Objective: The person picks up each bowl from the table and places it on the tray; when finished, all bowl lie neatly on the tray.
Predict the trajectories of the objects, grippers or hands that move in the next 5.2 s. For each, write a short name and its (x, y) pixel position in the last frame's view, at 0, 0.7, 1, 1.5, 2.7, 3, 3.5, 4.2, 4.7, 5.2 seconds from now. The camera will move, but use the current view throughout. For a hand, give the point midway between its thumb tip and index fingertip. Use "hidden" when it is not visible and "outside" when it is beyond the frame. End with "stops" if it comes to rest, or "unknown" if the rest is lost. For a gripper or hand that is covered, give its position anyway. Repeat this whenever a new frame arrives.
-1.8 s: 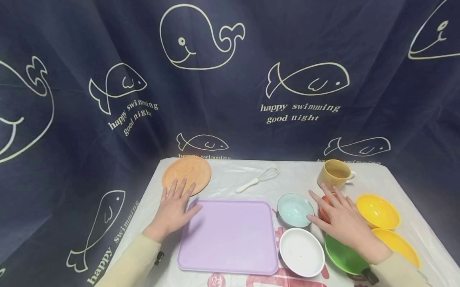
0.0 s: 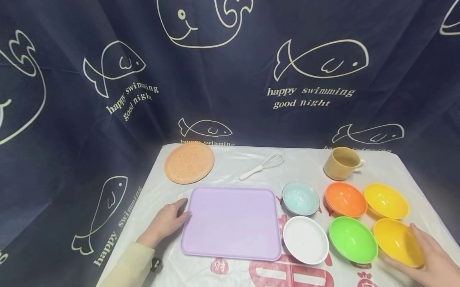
yellow plastic bowl: (399, 243) (400, 242) (401, 242) (394, 234) (249, 190) (224, 196) (204, 194) (199, 190) stops
right hand: (407, 240) (406, 240) (409, 241) (403, 230) (252, 191) (229, 196) (210, 194) (202, 191) (203, 190) (251, 182)

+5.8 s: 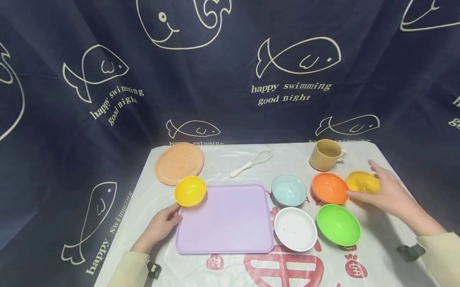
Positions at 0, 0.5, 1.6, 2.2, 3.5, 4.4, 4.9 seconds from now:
yellow plastic bowl: (365, 184) (368, 187) (371, 184) (347, 173) (203, 225) (184, 236) (182, 236)
right hand: (364, 176) (379, 188) (379, 183) (350, 174) (204, 227) (185, 238) (183, 239)

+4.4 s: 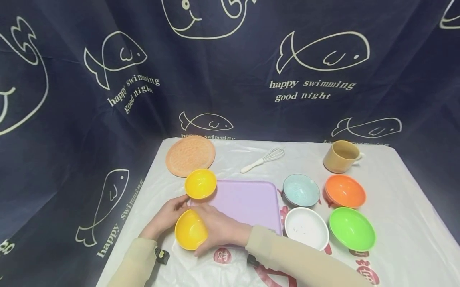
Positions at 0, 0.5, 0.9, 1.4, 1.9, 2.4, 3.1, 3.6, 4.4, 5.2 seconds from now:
green plastic bowl: (351, 230) (351, 230) (351, 230) (351, 230) (351, 230) (353, 229) (354, 229) (340, 206) (243, 183) (232, 185)
right hand: (195, 232) (194, 232) (215, 227) (308, 219) (369, 235) (359, 233) (361, 230) (343, 207) (248, 184) (237, 185)

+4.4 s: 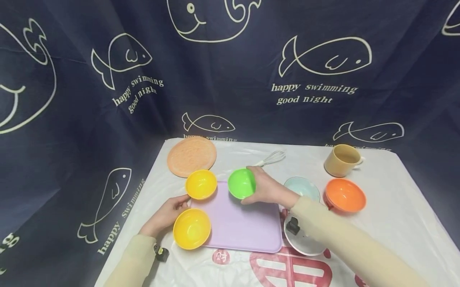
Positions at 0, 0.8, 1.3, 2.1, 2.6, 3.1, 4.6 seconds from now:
green plastic bowl: (244, 184) (233, 186) stops
orange plastic bowl: (345, 195) (345, 195) (345, 195) (345, 195) (347, 194) (346, 194) (237, 226)
right hand: (249, 185) (238, 187) (274, 184) (364, 199) (351, 195) (350, 194) (241, 226)

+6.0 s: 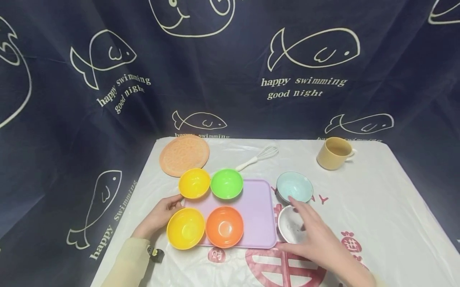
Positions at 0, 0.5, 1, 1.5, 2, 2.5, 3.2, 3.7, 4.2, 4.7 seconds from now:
white bowl: (297, 226) (299, 226) (297, 227) (289, 228) (268, 226) (264, 228) stops
light blue bowl: (295, 188) (295, 188) (295, 188) (295, 188) (295, 188) (295, 188) (295, 188) (294, 188) (292, 188) (285, 180)
right hand: (286, 222) (305, 228) (300, 228) (292, 228) (270, 227) (266, 231) (305, 213) (306, 192) (296, 186) (288, 181)

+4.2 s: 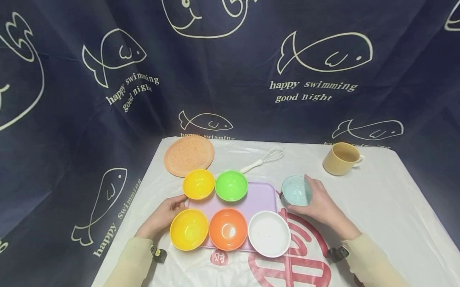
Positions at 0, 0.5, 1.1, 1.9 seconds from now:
light blue bowl: (298, 192) (291, 185) (268, 184) (267, 185)
right hand: (303, 191) (294, 185) (273, 184) (271, 185)

